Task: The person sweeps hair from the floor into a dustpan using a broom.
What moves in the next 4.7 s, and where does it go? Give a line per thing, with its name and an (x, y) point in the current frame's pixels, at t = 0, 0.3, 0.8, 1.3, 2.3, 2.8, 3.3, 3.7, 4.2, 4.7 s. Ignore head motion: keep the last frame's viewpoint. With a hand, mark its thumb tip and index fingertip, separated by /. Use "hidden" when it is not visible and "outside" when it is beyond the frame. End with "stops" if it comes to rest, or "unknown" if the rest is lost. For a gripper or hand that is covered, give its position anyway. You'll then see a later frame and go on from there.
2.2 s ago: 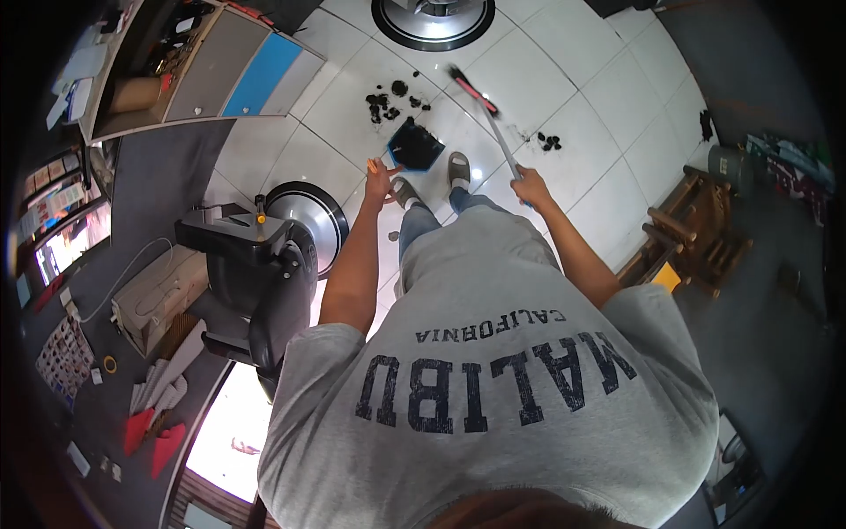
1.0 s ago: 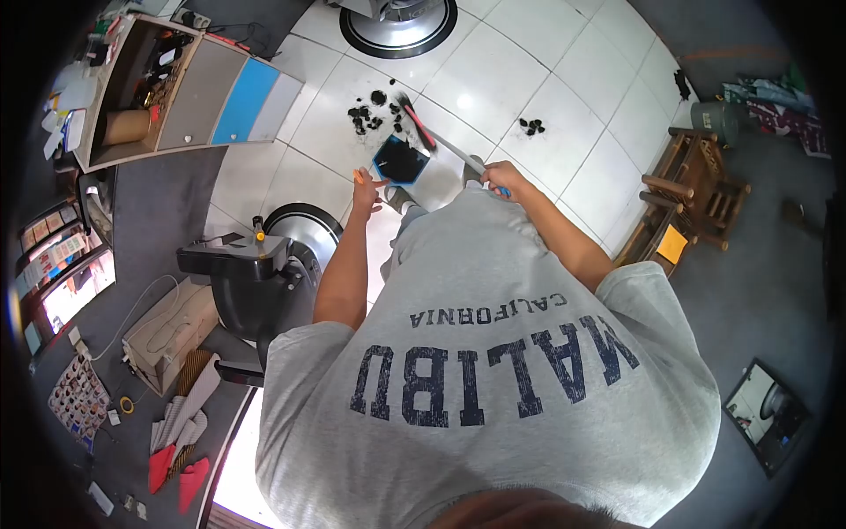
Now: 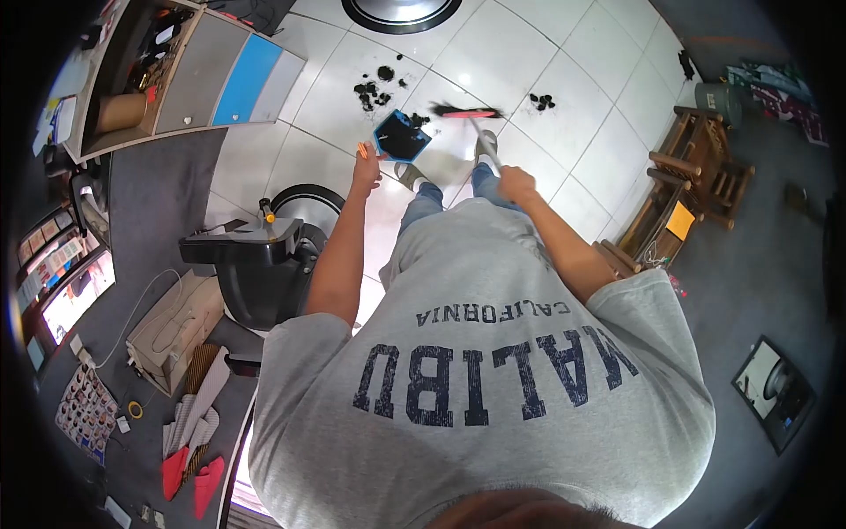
red broom with grey handle: (469, 115) (429, 134) (532, 199) (466, 116) (372, 112) (465, 70) (447, 74) (437, 62) (436, 46) (520, 99)
blue dustpan with orange handle: (399, 138) (394, 136) (395, 134) (398, 133) (368, 183) (392, 164) (394, 133) (392, 137) (399, 148) (404, 142)
left hand: (367, 141)/(390, 154) (366, 138)/(385, 150) (360, 134)/(369, 146) (359, 143)/(366, 153) (346, 245)/(370, 240) (352, 238)/(378, 231) (349, 214)/(376, 211) (353, 208)/(379, 206) (359, 220)/(386, 217) (358, 200)/(383, 199)
right hand: (506, 184)/(507, 176) (519, 214)/(516, 199) (540, 217)/(544, 221) (499, 152)/(506, 157) (461, 124)/(462, 125) (502, 118)/(510, 120) (495, 89)/(505, 88) (494, 98)/(504, 101) (482, 99)/(483, 100) (560, 140)/(559, 142)

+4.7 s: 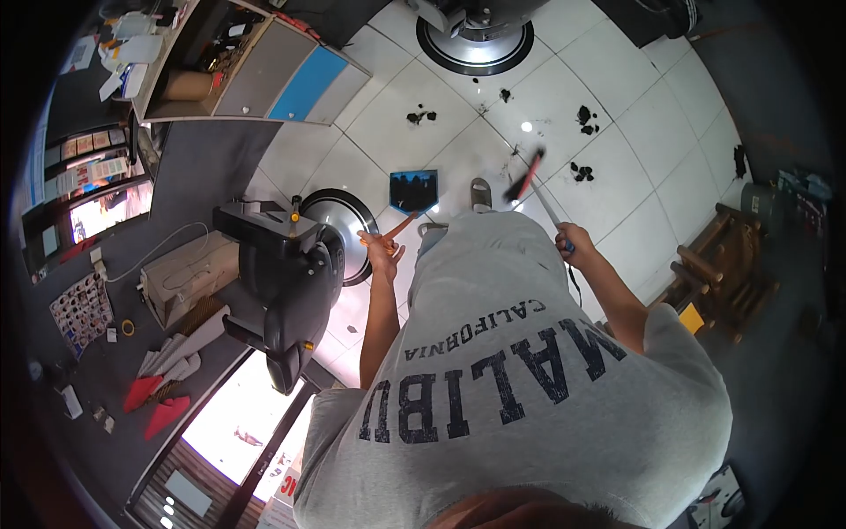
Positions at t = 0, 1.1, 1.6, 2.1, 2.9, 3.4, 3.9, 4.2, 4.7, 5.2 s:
red broom with grey handle: (530, 176) (393, 115) (407, 109) (413, 91) (406, 70) (406, 69) (391, 93) (404, 72) (409, 50) (413, 37)
blue dustpan with orange handle: (414, 192) (354, 159) (327, 161) (344, 146) (371, 121) (354, 139) (349, 157) (345, 153) (373, 112) (389, 85)
left hand: (360, 232)/(383, 237) (311, 197)/(333, 203) (297, 193)/(318, 199) (298, 188)/(320, 191) (315, 175)/(339, 179) (307, 191)/(331, 195) (303, 200)/(326, 204) (311, 183)/(332, 190) (327, 120)/(342, 137) (336, 91)/(349, 110)
right hand: (558, 225)/(556, 226) (461, 179)/(460, 176) (440, 136)/(444, 140) (451, 116)/(454, 118) (472, 102)/(481, 103) (445, 98)/(448, 102) (436, 105)/(443, 106) (465, 120)/(466, 123) (453, 115)/(455, 106) (451, 116)/(453, 105)

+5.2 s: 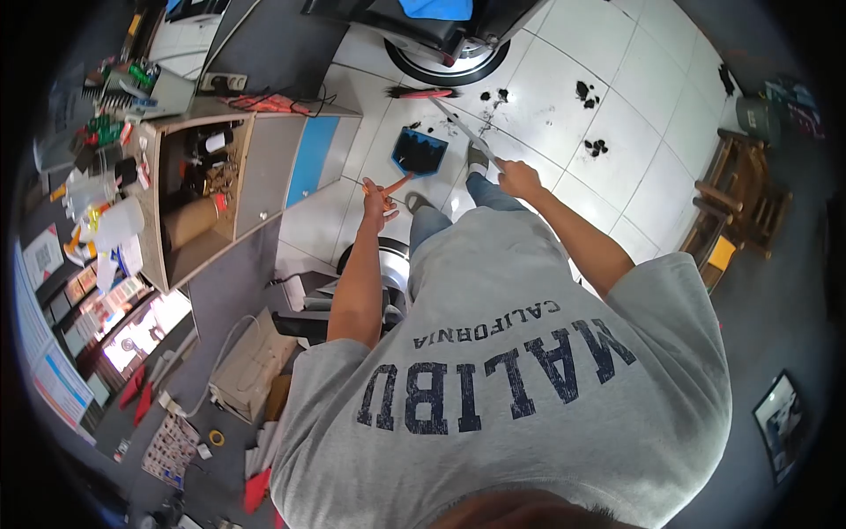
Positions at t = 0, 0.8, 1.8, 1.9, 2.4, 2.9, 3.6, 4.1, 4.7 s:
red broom with grey handle: (428, 95) (431, 115) (420, 150) (423, 140) (397, 158) (387, 127) (462, 153) (414, 171) (494, 175)
blue dustpan with orange handle: (418, 152) (385, 166) (361, 178) (360, 179) (359, 183) (357, 184) (365, 178) (394, 177) (421, 181)
left hand: (366, 177)/(385, 189) (346, 164)/(364, 178) (327, 183)/(352, 199) (326, 184)/(351, 200) (321, 192)/(338, 203) (320, 194)/(342, 206) (338, 174)/(357, 191) (382, 166)/(383, 183) (402, 172)/(405, 184)
right hand: (502, 178)/(496, 162) (470, 221)/(478, 203) (463, 226)/(469, 214) (461, 224)/(468, 211) (460, 231)/(465, 218) (446, 217)/(450, 202) (493, 261)/(503, 249) (460, 247)/(459, 245) (498, 244)/(503, 240)

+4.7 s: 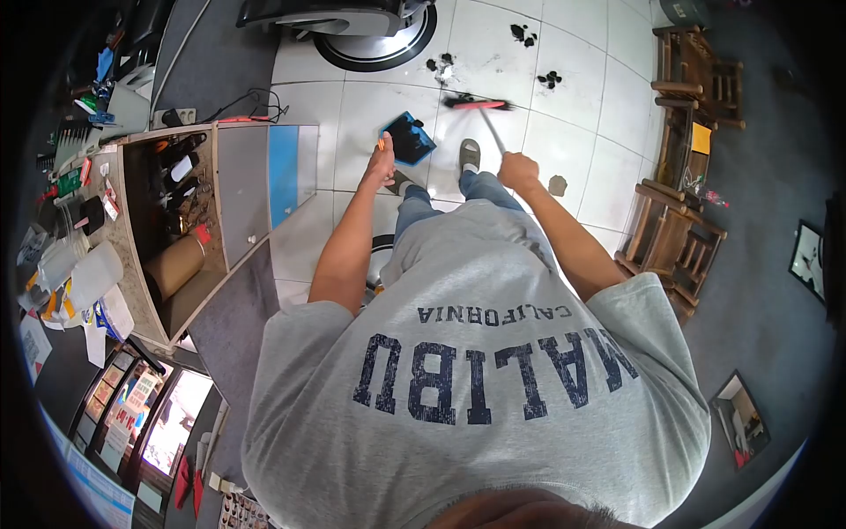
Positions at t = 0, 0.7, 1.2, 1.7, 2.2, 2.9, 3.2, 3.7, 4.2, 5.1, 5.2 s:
red broom with grey handle: (478, 106) (497, 129) (455, 91) (511, 98) (467, 90) (434, 75) (436, 99) (477, 124) (358, 133) (476, 104) (453, 103)
blue dustpan with orange handle: (407, 139) (439, 143) (450, 154) (450, 150) (461, 136) (451, 146) (450, 156) (428, 205) (395, 223) (449, 166) (455, 156)
left hand: (387, 133)/(392, 150) (410, 154)/(435, 166) (415, 181)/(436, 190) (417, 167)/(433, 183) (430, 150)/(451, 169) (425, 178)/(446, 180) (422, 211)/(442, 215) (393, 255)/(413, 247) (384, 292)/(404, 278) (408, 252)/(431, 237) (412, 247)/(435, 233)
right hand: (509, 169)/(511, 166) (560, 159)/(558, 153) (514, 144)/(511, 138) (578, 162)/(573, 152) (556, 161)/(550, 153) (516, 130)/(510, 123) (504, 141)/(500, 139) (582, 180)/(579, 170) (452, 148)/(450, 145) (605, 120)/(592, 109) (576, 114)/(559, 104)

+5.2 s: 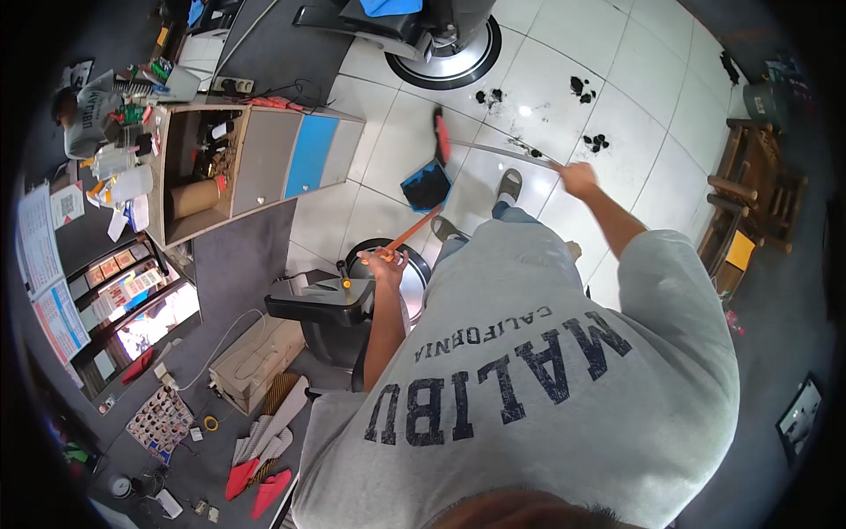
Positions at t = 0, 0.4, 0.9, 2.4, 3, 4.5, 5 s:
red broom with grey handle: (443, 139) (474, 130) (570, 153) (638, 217) (664, 194) (499, 61) (529, 66)
blue dustpan with orange handle: (426, 188) (439, 168) (476, 150) (547, 162) (604, 202) (480, 131) (481, 123)
left hand: (358, 253)/(382, 248) (373, 222)/(398, 223) (403, 160)/(424, 173) (509, 134)/(499, 153) (551, 169)/(547, 187) (433, 171)/(451, 181) (442, 173)/(461, 177)
right hand: (568, 178)/(554, 164) (568, 167)/(559, 158) (620, 282)/(628, 275) (585, 285)/(591, 277) (634, 258)/(637, 249) (585, 129)/(574, 116) (619, 108)/(608, 100)

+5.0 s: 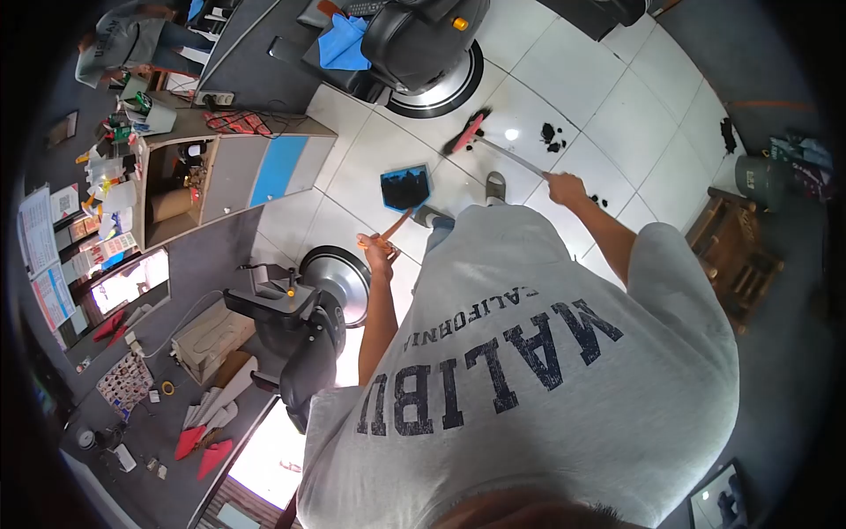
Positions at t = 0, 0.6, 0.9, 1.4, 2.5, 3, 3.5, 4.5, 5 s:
red broom with grey handle: (469, 132) (473, 106) (478, 91) (452, 124) (442, 139) (424, 162) (409, 169) (402, 132) (370, 159)
blue dustpan with orange handle: (406, 188) (430, 172) (433, 172) (426, 174) (432, 175) (428, 178) (427, 179) (394, 191) (344, 218)
left hand: (359, 234)/(380, 235) (383, 202)/(401, 211) (395, 192)/(413, 204) (386, 183)/(401, 201) (386, 192)/(398, 200) (382, 194)/(400, 198) (382, 190)/(398, 196) (366, 228)/(370, 225) (318, 263)/(321, 259)
right hand: (552, 188)/(545, 176) (559, 189)/(556, 177) (552, 171)/(550, 161) (536, 189)/(534, 179) (520, 201)/(519, 187) (508, 202)/(503, 188) (508, 201)/(503, 190) (455, 191)/(457, 176) (425, 221)/(428, 205)

